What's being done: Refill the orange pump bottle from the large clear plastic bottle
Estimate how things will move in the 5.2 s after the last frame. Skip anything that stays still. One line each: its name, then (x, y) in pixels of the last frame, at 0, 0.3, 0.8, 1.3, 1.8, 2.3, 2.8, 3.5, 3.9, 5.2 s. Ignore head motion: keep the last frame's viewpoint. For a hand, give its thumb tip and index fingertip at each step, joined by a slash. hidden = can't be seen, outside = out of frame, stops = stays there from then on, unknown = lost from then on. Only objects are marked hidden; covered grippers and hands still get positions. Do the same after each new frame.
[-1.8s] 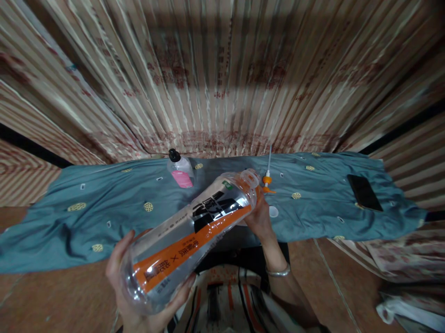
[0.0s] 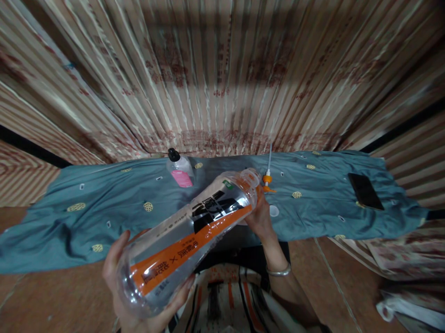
left hand: (187, 266)/(122, 234) (187, 266)/(125, 234) (185, 265)/(123, 236) (186, 266)/(124, 232) (181, 267)/(122, 235) (180, 266)/(123, 233) (176, 262)/(124, 230) (185, 265)/(122, 232) (179, 262)/(124, 234) (178, 263)/(117, 234)

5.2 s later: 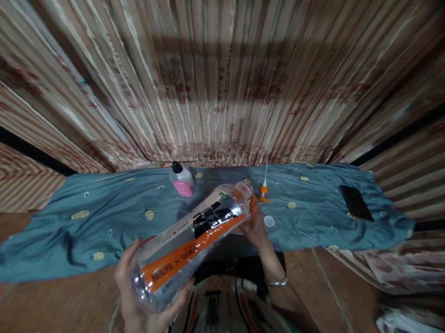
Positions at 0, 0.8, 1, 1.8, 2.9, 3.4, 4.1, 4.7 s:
left hand: (180, 270)/(130, 241) (180, 269)/(135, 238) (179, 268)/(134, 237) (181, 272)/(135, 239) (183, 270)/(139, 238) (180, 268)/(136, 237) (182, 264)/(142, 238) (182, 266)/(139, 240)

